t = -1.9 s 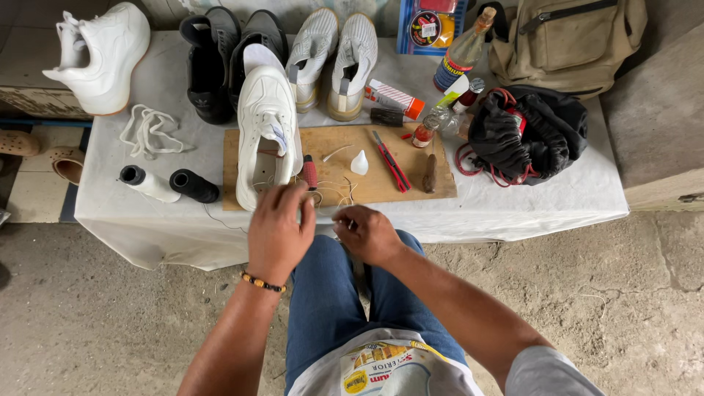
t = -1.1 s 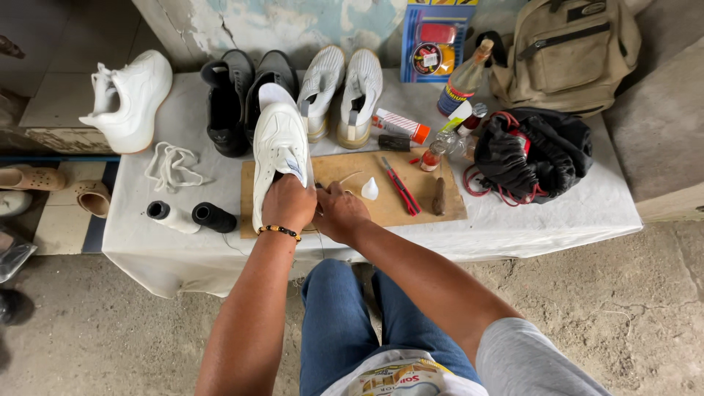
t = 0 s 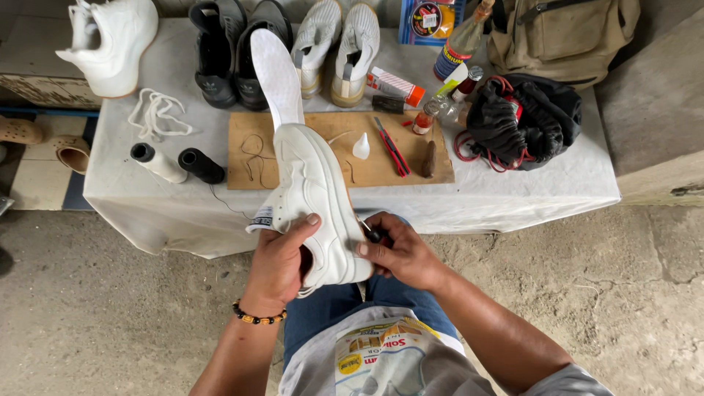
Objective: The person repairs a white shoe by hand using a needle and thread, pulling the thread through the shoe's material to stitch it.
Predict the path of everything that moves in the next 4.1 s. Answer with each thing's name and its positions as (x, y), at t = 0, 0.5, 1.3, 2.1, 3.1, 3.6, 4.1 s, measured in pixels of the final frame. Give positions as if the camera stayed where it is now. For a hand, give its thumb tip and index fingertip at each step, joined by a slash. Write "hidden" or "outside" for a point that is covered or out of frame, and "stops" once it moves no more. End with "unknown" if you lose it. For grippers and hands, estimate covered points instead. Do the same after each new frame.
white leather sneaker: (317, 209) (340, 228) (364, 264) (378, 279) (391, 277) (391, 277) (381, 269)
stitching awl with red and black handle: (371, 232) (402, 234) (433, 250) (436, 227) (453, 228) (489, 228) (432, 286)
white stitching thread: (348, 172) (368, 204) (403, 261) (410, 261) (422, 236) (449, 280) (421, 254)
left hand: (325, 217)/(312, 194) (371, 302)/(357, 247) (374, 268)/(374, 257) (370, 263)/(365, 249) (397, 236)/(404, 230) (361, 263)/(349, 268) (391, 306)/(382, 312)
right hand: (358, 247)/(360, 237) (383, 242)/(386, 238) (416, 269)/(417, 259) (418, 249)/(418, 235) (432, 250)/(430, 239) (473, 229)/(477, 205) (411, 301)/(414, 284)

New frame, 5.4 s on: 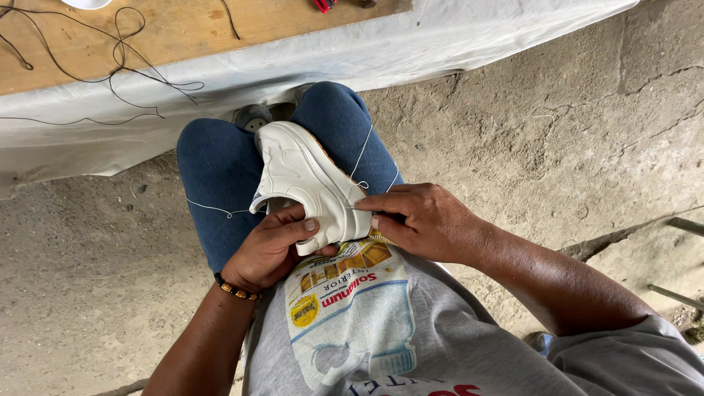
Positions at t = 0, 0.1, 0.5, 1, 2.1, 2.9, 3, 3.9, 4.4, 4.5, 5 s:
stitching awl with red and black handle: (380, 213) (378, 213) (377, 214) (369, 211) (386, 187) (371, 187) (371, 188) (399, 165) (387, 192) (386, 198) hidden
white stitching thread: (361, 176) (361, 176) (361, 176) (361, 176) (288, 213) (212, 218) (218, 211) (370, 168) (371, 183) (295, 194) (364, 190)
left hand: (319, 223)/(335, 211) (320, 224)/(335, 212) (320, 224)/(336, 212) (323, 226)/(337, 214) (272, 207)/(272, 199) (305, 211)/(321, 198) (314, 212)/(329, 206) (327, 210)/(327, 210) (288, 197)/(280, 216) (245, 193)/(233, 212) (307, 217)/(303, 209)
right hand: (375, 217)/(351, 201) (375, 215)/(352, 202) (373, 214)/(355, 206) (369, 211)/(355, 214) (375, 199)/(374, 195) (374, 194)/(371, 183) (369, 195)/(370, 184) (365, 193)/(399, 166) (354, 215)/(376, 187) (356, 216)/(373, 190) (377, 187)/(368, 179)

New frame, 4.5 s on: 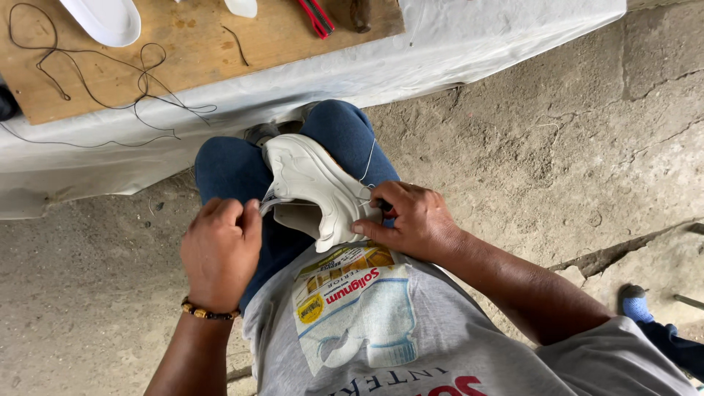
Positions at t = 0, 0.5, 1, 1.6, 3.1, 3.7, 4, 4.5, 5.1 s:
white leather sneaker: (319, 188) (315, 191) (316, 191) (294, 175) (296, 178) (298, 176) (320, 196) stops
stitching awl with red and black handle: (385, 207) hidden hidden (476, 212) (385, 210) (385, 210) (429, 164) (363, 200) (388, 191)
white stitching thread: (297, 204) (363, 198) (366, 203) (381, 207) (355, 187) (357, 185) (360, 182) (350, 205) (291, 229)
left hand: (253, 206)/(242, 224) (311, 227)/(307, 219) (309, 226)/(314, 211) (371, 200)/(371, 199) (341, 220)/(349, 207) (343, 221)/(351, 203) (307, 207)/(312, 191) (301, 233)/(313, 205) (283, 235)/(270, 248)
right hand: (357, 225)/(373, 200) (376, 197)/(367, 189) (378, 201)/(377, 195) (495, 211)/(458, 188) (355, 221)/(362, 220) (354, 224)/(361, 222) (397, 166)/(392, 159) (353, 205)/(348, 193) (372, 202)/(377, 202)

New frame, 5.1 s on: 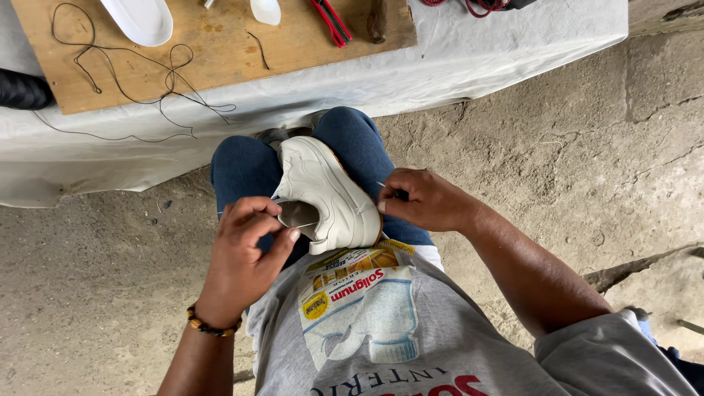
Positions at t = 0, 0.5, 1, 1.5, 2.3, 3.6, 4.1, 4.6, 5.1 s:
white leather sneaker: (327, 195) (325, 196) (323, 193) (323, 194) (345, 203) (335, 204) stops
stitching awl with red and black handle: (397, 194) (412, 226) (400, 218) (390, 211) (417, 227) (386, 225) (407, 211) (392, 219) (397, 216)
white stitching thread: (303, 224) (375, 212) (306, 220) (306, 225) (257, 226) (257, 226) (251, 224) (254, 227) (306, 227)
left hand: (294, 230)/(281, 242) (310, 234)/(321, 219) (313, 231)/(294, 221) (313, 238)/(296, 229) (358, 237)/(352, 242) (356, 243)/(363, 235) (333, 237)/(318, 226) (322, 257)/(328, 261) (261, 231)/(270, 228)
right hand: (381, 203)/(386, 203) (406, 211)/(392, 227) (347, 230)/(378, 213) (362, 232)/(378, 212) (408, 232)/(391, 214) (397, 228)/(387, 230) (403, 221)/(385, 188) (395, 223)/(402, 215) (392, 223)/(398, 215)

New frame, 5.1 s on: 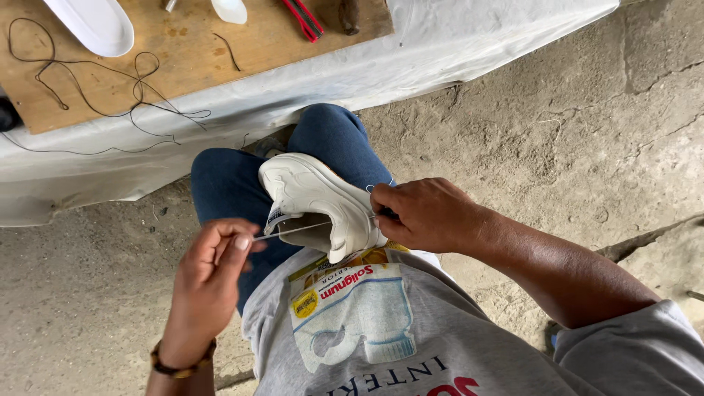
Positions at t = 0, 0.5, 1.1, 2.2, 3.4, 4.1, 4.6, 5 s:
stitching awl with red and black handle: (385, 212) (376, 216) (396, 226) (413, 206) hidden hidden (409, 195) (409, 200)
white stitching thread: (292, 230) (237, 239) (367, 207) (390, 204) (380, 208) (449, 168) (379, 211) (381, 205)
left hand: (243, 239)/(254, 235) (330, 237)/(346, 237) (332, 232)/(331, 226) (329, 235)/(323, 233) (321, 240)/(330, 219) (321, 245)/(314, 247) (305, 262)/(310, 272) (322, 245)/(322, 227)
right hand: (379, 220)/(386, 211) (376, 221)/(377, 211) (373, 241)/(378, 237) (387, 234)/(394, 208) (392, 210)/(391, 205) (624, 177)/(598, 161) (396, 200)/(390, 216) (361, 238)/(394, 213)

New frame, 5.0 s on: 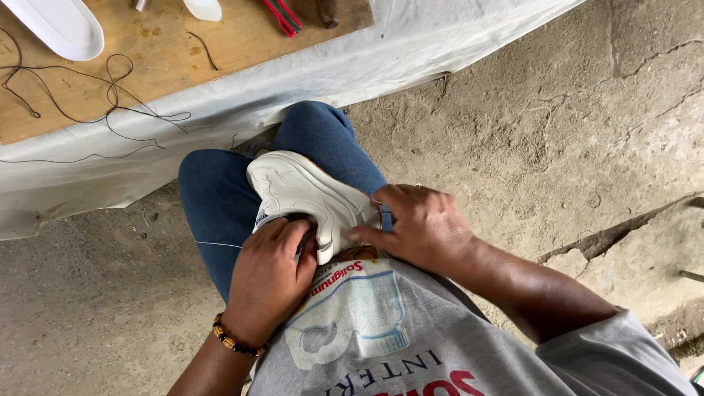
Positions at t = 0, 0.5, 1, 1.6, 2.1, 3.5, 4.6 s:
white leather sneaker: (311, 201) (308, 202) (311, 198) (313, 200) (313, 200) (313, 182) (313, 178)
stitching awl with red and black handle: (397, 196) (397, 203) (397, 210) (394, 229) (387, 225) (372, 178) (404, 165)
white stitching thread: (368, 202) (294, 225) (374, 187) (374, 187) (374, 187) (295, 210) (376, 169)
left hand: (311, 245)/(310, 226) (272, 234)/(243, 265) (335, 243)/(336, 249) (329, 240)/(326, 248) (333, 242)/(333, 245) (256, 234)/(268, 228) (335, 199)/(340, 199)
right hand: (350, 236)/(382, 210) (349, 234)/(379, 217) (400, 222)/(377, 196) (391, 233)/(370, 216) (385, 225)/(370, 222) (375, 182)/(372, 176) (374, 181)/(411, 164)

